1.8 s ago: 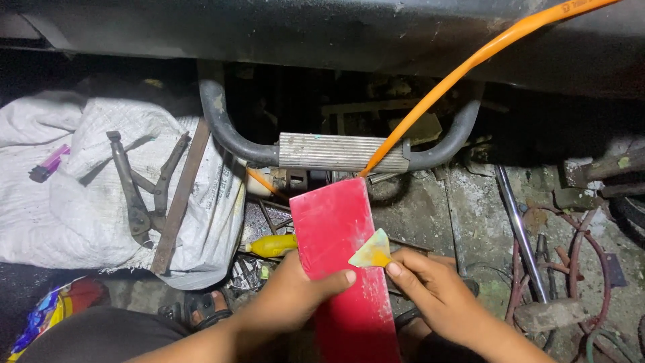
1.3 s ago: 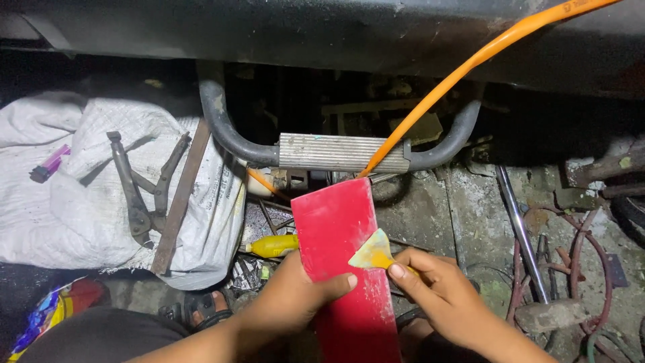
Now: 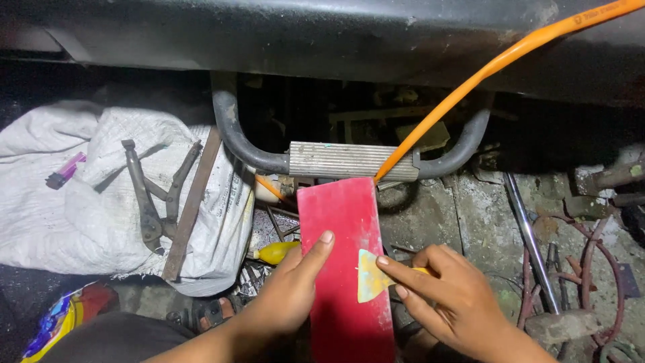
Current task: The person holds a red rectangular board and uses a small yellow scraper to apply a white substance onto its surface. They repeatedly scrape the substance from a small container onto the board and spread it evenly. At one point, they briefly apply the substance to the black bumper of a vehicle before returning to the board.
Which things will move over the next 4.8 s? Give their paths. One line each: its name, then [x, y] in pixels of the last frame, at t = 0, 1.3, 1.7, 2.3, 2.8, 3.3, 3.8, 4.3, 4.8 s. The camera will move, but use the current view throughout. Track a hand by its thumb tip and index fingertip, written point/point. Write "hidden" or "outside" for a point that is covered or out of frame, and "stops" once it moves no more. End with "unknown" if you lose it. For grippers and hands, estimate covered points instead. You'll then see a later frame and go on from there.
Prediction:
red rectangular board: [345, 275] [344, 273] [341, 282] [344, 280] [355, 302] [335, 268] [329, 259] [329, 251] [330, 249]
small yellow scraper: [385, 276] [383, 298] [372, 316] [381, 300] [391, 264] [381, 279] [380, 278] [381, 273] [376, 274]
left hand: [326, 232]/[323, 275] [327, 231]/[335, 265] [327, 238]/[313, 280] [329, 237]/[313, 275] [348, 259]/[376, 275] [313, 218]/[335, 230] [304, 215]/[328, 229] [322, 242]/[329, 267] [331, 263]/[344, 258]
right hand: [404, 287]/[383, 259] [403, 304]/[377, 289] [391, 324]/[364, 308] [400, 308]/[375, 290] [411, 274]/[389, 254] [399, 290]/[388, 266] [403, 292]/[384, 269] [400, 288]/[384, 263] [390, 293]/[377, 265]

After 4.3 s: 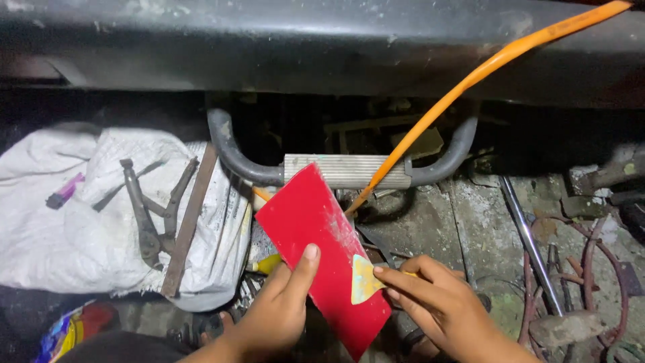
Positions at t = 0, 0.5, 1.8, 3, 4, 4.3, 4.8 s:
red rectangular board: [324, 260] [325, 258] [337, 274] [330, 254] [328, 248] [330, 245] [328, 240]
small yellow scraper: [377, 279] [372, 281] [366, 290] [375, 267] [368, 257] [373, 254] [374, 240]
left hand: [317, 251]/[325, 275] [327, 272]/[340, 266] [344, 273]/[349, 259] [334, 245]/[337, 228] [340, 251]/[342, 230] [339, 246]/[341, 229] [324, 228]/[331, 222]
right hand: [396, 294]/[379, 269] [387, 299]/[373, 272] [381, 307]/[367, 280] [384, 281]/[379, 252] [384, 272]/[372, 245] [387, 267]/[375, 244] [384, 256]/[373, 232]

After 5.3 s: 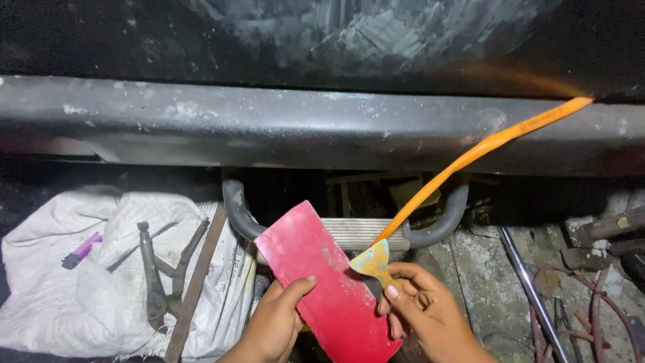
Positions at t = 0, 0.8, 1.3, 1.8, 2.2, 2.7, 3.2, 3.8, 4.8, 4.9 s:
red rectangular board: [329, 287] [314, 245] [309, 244] [313, 249] [313, 257] [304, 256] [319, 297] [330, 323] [338, 331] [341, 334]
small yellow scraper: [381, 270] [418, 116] [422, 53] [395, 59] [433, 90] [394, 285] [406, 320] [386, 334] [397, 311] [390, 313]
left hand: [310, 276]/[319, 267] [297, 238]/[305, 223] [292, 237]/[301, 223] [297, 244]/[307, 231] [297, 250]/[308, 238] [303, 263]/[309, 246] [326, 316]/[328, 287] [348, 349]/[342, 332] [334, 324]/[337, 310] [335, 331]/[339, 315]
right hand: [391, 288]/[381, 273] [419, 151]/[431, 109] [439, 106]/[416, 56] [417, 113]/[393, 65] [443, 142]/[430, 95] [413, 295]/[396, 288] [418, 332]/[408, 323] [397, 335]/[385, 333] [421, 338]/[406, 306] [415, 339]/[398, 310]

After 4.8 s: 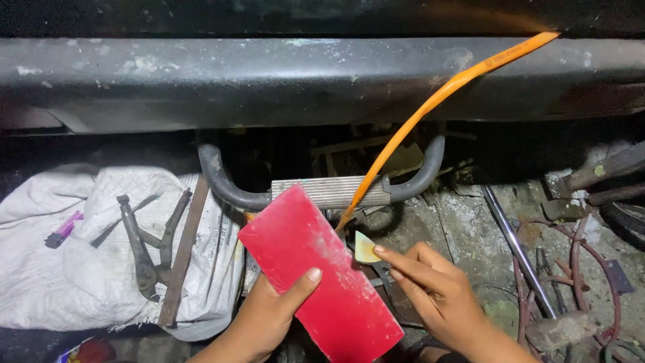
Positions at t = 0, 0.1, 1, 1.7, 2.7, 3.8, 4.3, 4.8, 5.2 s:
red rectangular board: [321, 277] [323, 280] [297, 269] [306, 279] [318, 285] [326, 280] [290, 246] [291, 250] [307, 272]
small yellow scraper: [375, 253] [368, 256] [395, 232] [370, 267] [369, 272] [373, 259] [377, 259] [373, 262] [369, 268]
left hand: [315, 270]/[319, 260] [317, 276]/[321, 264] [303, 277]/[309, 260] [323, 284]/[307, 289] [337, 298]/[329, 297] [338, 301]/[332, 299] [295, 258]/[300, 243] [297, 261]/[302, 246] [319, 283]/[325, 272]
right hand: [398, 275]/[383, 246] [393, 278]/[375, 251] [410, 246]/[397, 236] [378, 272]/[372, 270] [376, 276]/[370, 274] [385, 268]/[375, 263] [387, 265]/[377, 263] [382, 267]/[373, 266] [379, 273]/[370, 270]

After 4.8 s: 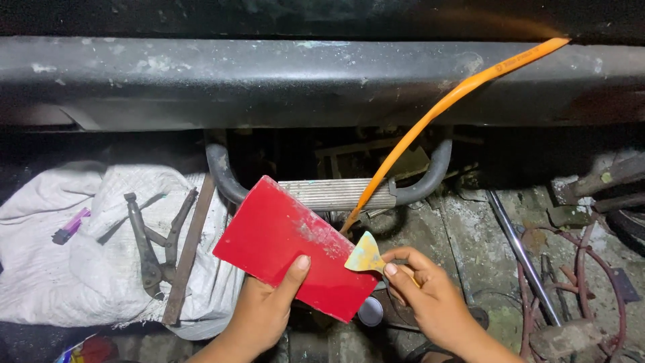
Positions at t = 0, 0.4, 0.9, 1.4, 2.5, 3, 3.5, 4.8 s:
red rectangular board: [297, 249] [313, 271] [321, 279] [338, 292] [304, 265] [312, 274] [320, 279] [303, 262]
small yellow scraper: [378, 263] [374, 269] [369, 269] [391, 247] [362, 285] [358, 285] [361, 283] [368, 277]
left hand: [304, 260]/[308, 245] [324, 283]/[330, 272] [332, 292]/[333, 278] [344, 300]/[350, 290] [312, 273]/[320, 261] [328, 288]/[329, 268] [331, 291]/[336, 272] [311, 271]/[321, 264]
right hand: [387, 268]/[378, 267] [384, 274]/[375, 271] [378, 273]/[371, 273] [402, 262]/[393, 250] [376, 307]/[365, 279] [371, 306]/[361, 280] [374, 303]/[366, 275] [383, 302]/[372, 273]

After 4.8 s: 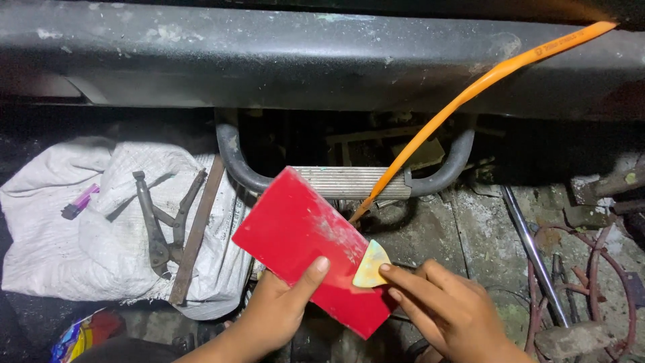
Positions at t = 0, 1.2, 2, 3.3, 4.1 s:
red rectangular board: [315, 252] [304, 241] [344, 290] [306, 250] [311, 247]
small yellow scraper: [383, 271] [389, 268] [377, 261] [368, 200] [366, 216]
left hand: [323, 262]/[334, 255] [305, 241]/[311, 233] [350, 300]/[357, 282] [303, 239]/[311, 242] [305, 230]/[316, 232]
right hand: [397, 297]/[387, 268] [407, 290]/[391, 259] [391, 285]/[380, 256] [358, 207]/[352, 198] [351, 233]/[349, 226]

